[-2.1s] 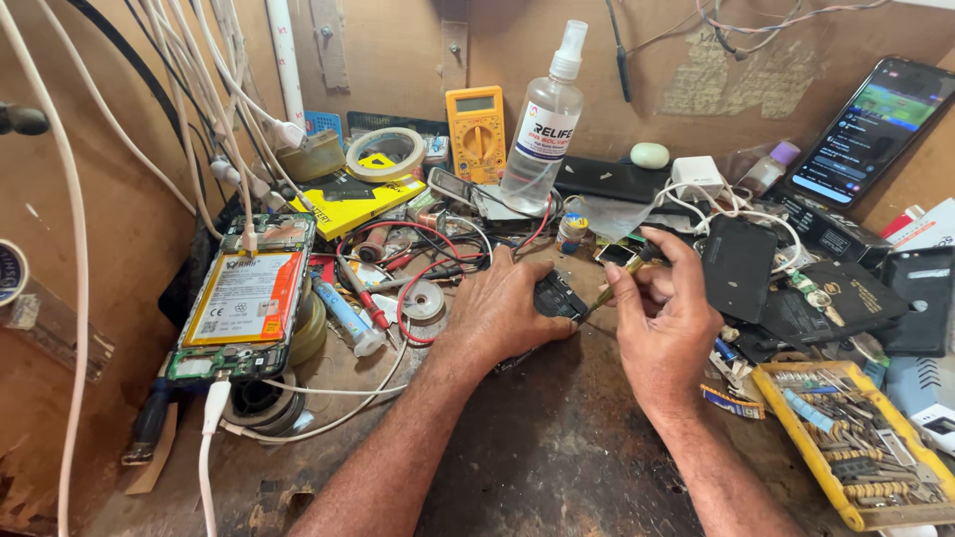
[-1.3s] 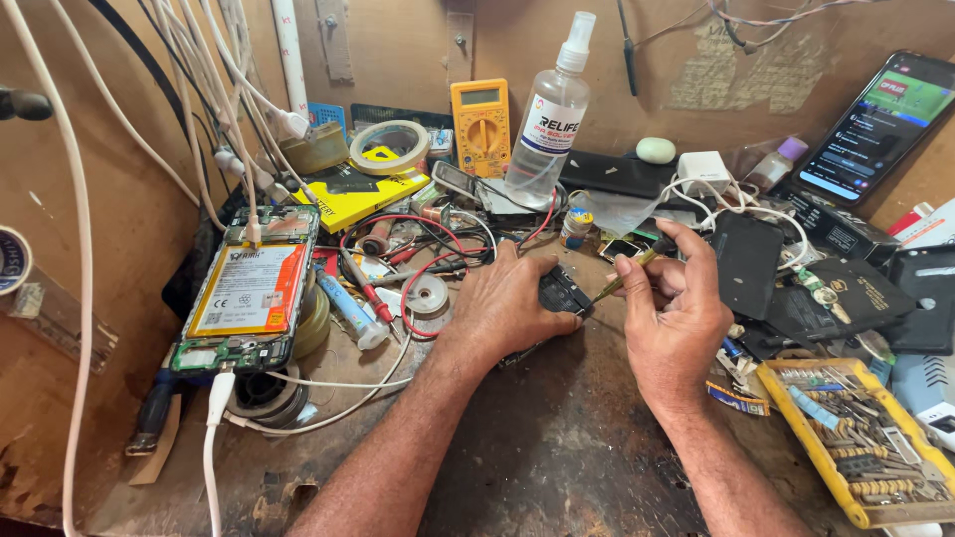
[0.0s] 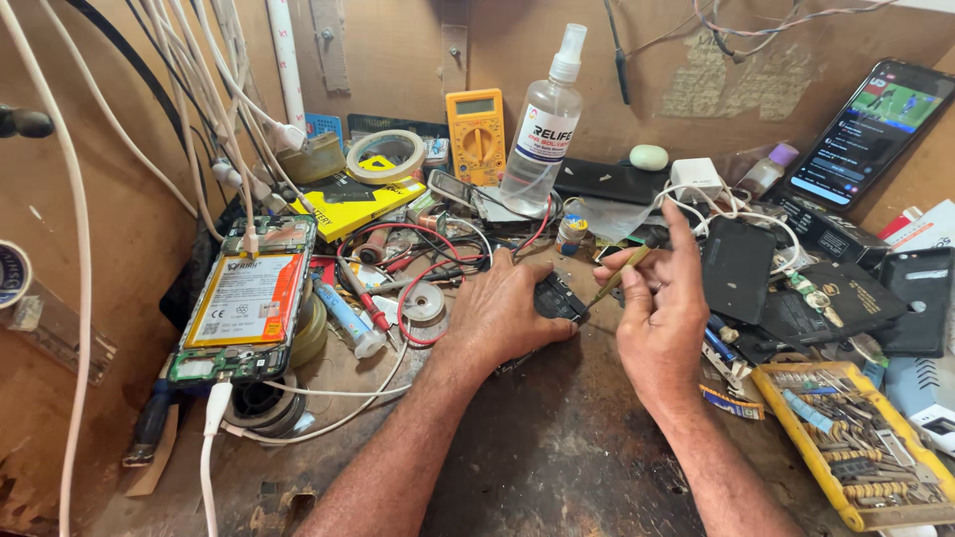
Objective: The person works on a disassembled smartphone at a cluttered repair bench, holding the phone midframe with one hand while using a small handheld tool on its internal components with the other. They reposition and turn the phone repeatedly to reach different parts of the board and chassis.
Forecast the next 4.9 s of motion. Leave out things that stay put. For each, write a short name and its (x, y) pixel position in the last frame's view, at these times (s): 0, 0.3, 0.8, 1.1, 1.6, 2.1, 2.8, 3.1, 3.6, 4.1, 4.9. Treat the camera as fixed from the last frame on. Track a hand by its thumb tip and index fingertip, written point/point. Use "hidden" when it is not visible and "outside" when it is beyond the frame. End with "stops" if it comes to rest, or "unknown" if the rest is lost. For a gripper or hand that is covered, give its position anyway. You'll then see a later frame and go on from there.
disassembled black smartphone: (551, 307) (552, 308) (551, 308) (552, 307) (552, 308) (551, 309) (548, 309) (547, 309) (548, 309) (536, 327) (579, 276)
gold precision screwdriver with black cap: (622, 272) (644, 287) (611, 303) (604, 301) (607, 298) (608, 296) (606, 297) (608, 297) (626, 304) (637, 295) (648, 284)
left hand: (568, 338)/(545, 274) (572, 334)/(547, 270) (570, 334)/(547, 272) (572, 334)/(549, 270) (572, 336)/(547, 277) (574, 339)/(545, 274) (571, 342)/(532, 287) (570, 341)/(531, 288) (573, 343)/(535, 280) (554, 323)/(532, 282) (554, 283)/(583, 266)
right hand: (627, 267)/(663, 205) (611, 284)/(621, 276) (595, 318)/(597, 304) (596, 317)/(603, 304) (595, 310)/(608, 308) (595, 310)/(606, 302) (594, 312)/(604, 305) (597, 308)/(608, 305) (609, 315)/(619, 310) (619, 298)/(626, 295) (629, 279)/(643, 282)

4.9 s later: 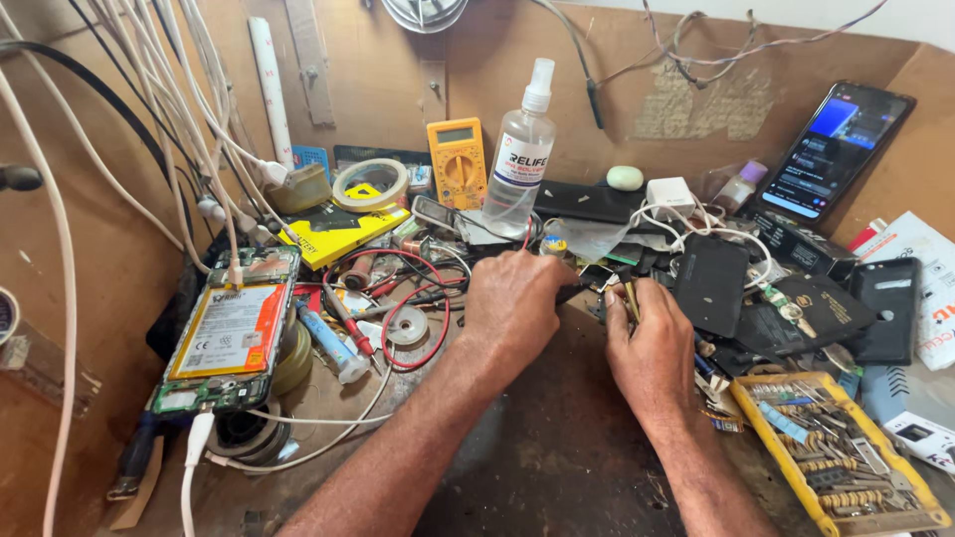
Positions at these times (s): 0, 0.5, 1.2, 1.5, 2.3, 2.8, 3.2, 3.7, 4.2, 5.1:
disassembled black smartphone: (564, 294) (535, 301) (525, 345) (526, 348) (527, 360) (525, 356) (524, 354) (530, 355) (524, 365) (520, 371)
gold precision screwdriver with black cap: (631, 300) (653, 301) (635, 311) (643, 302) (618, 318) (605, 318) (592, 307) (592, 305) (617, 302) (595, 313)
left hand: (539, 302)/(568, 284) (548, 280)/(545, 251) (537, 320)/(545, 291) (539, 324)/(551, 289) (544, 337)/(557, 305) (542, 334)/(555, 303) (539, 333)/(552, 301) (542, 332)/(553, 302) (552, 316)/(546, 312) (550, 311)/(546, 307)
right hand: (613, 296)/(626, 298) (628, 293)/(636, 298) (611, 308)/(619, 305) (626, 297)/(625, 275) (579, 336)/(592, 316) (582, 331)/(586, 317) (581, 322)/(586, 310) (585, 322)/(591, 314) (599, 299)/(611, 288) (572, 322)/(568, 330)

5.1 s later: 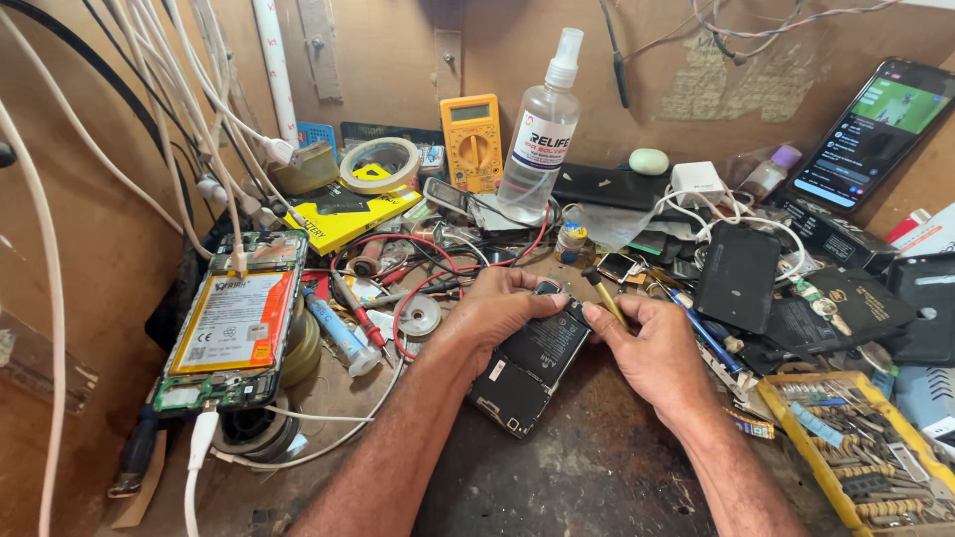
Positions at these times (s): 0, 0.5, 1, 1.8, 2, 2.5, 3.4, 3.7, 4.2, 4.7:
disassembled black smartphone: (531, 361) (529, 366) (530, 369) (532, 370) (532, 368) (530, 371) (524, 367) (516, 366) (478, 293) (570, 260)
gold precision screwdriver with black cap: (610, 303) (665, 271) (650, 276) (623, 276) (625, 274) (622, 270) (629, 272) (659, 270) (699, 265) (684, 264)
left hand: (564, 300)/(560, 295) (566, 316)/(553, 303) (565, 323)/(567, 302) (566, 323)/(568, 302) (567, 322)/(569, 303) (565, 324)/(568, 302) (562, 322)/(561, 303) (553, 310)/(538, 294) (570, 288)/(583, 289) (579, 270)/(593, 241)
right hand: (587, 312)/(582, 320) (648, 280)/(638, 265) (639, 276)/(663, 249) (611, 278)/(662, 225) (606, 277)/(658, 228) (604, 268)/(648, 214) (615, 278)/(691, 215) (652, 270)/(714, 229) (679, 266)/(738, 237) (664, 270)/(720, 238)

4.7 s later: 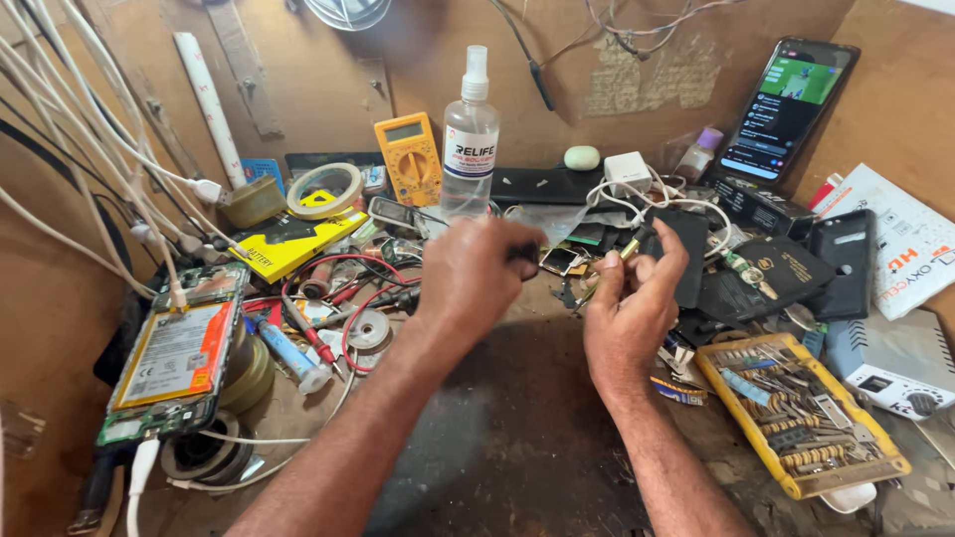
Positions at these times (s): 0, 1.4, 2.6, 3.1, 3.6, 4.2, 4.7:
disassembled black smartphone: (521, 260) (503, 349) (506, 353) (506, 352) (506, 351) (514, 360) (515, 362)
gold precision screwdriver with black cap: (628, 251) (574, 302) (613, 257) (617, 269) (619, 271) (588, 263) (569, 267)
left hand: (531, 268)/(540, 239) (509, 305)/(516, 280) (515, 307)/(527, 282) (515, 306)/(525, 280) (515, 307)/(526, 282) (521, 320)/(534, 298) (523, 319)/(532, 296)
right hand: (612, 258)/(657, 222) (536, 319)/(550, 297) (617, 251)/(607, 251) (598, 268)/(603, 256) (604, 271)/(643, 226) (570, 264)/(614, 215) (556, 266)/(586, 222)

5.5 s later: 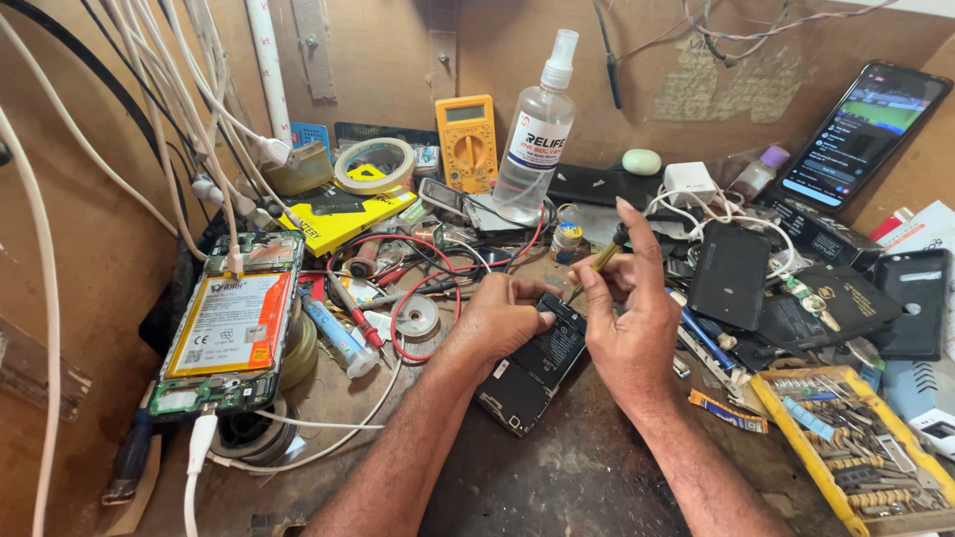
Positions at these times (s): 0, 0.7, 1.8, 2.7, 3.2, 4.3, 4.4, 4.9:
gold precision screwdriver with black cap: (600, 261) (602, 262) (635, 262) (634, 270) (645, 271) stops
right hand: (584, 272)/(626, 204) (577, 269)/(623, 208) (621, 257)/(679, 206) (613, 278)/(656, 222) (629, 275)/(676, 223) (628, 275)/(662, 226) (626, 274)/(658, 228) (632, 277)/(670, 230)

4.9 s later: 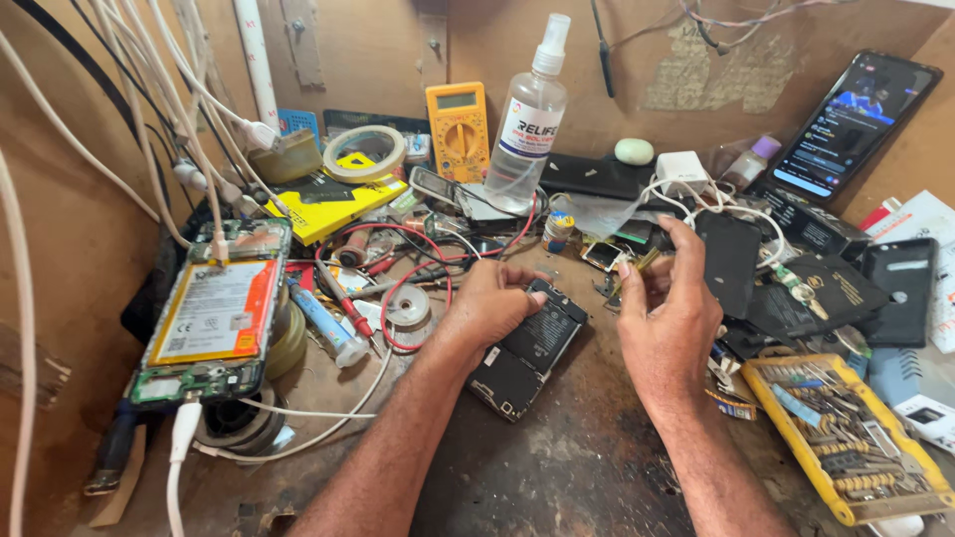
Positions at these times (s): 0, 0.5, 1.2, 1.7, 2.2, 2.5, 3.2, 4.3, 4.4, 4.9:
gold precision screwdriver with black cap: (642, 264) (648, 267) (655, 280) (682, 269) (672, 290) (655, 272) (656, 269) (610, 323) (611, 324) (603, 325)
right hand: (623, 267)/(662, 220) (633, 269)/(671, 228) (635, 284)/(662, 271) (665, 273)/(677, 264) (650, 289)/(652, 316) (659, 262)/(655, 273) (669, 278)/(661, 253) (587, 322)/(588, 306) stops

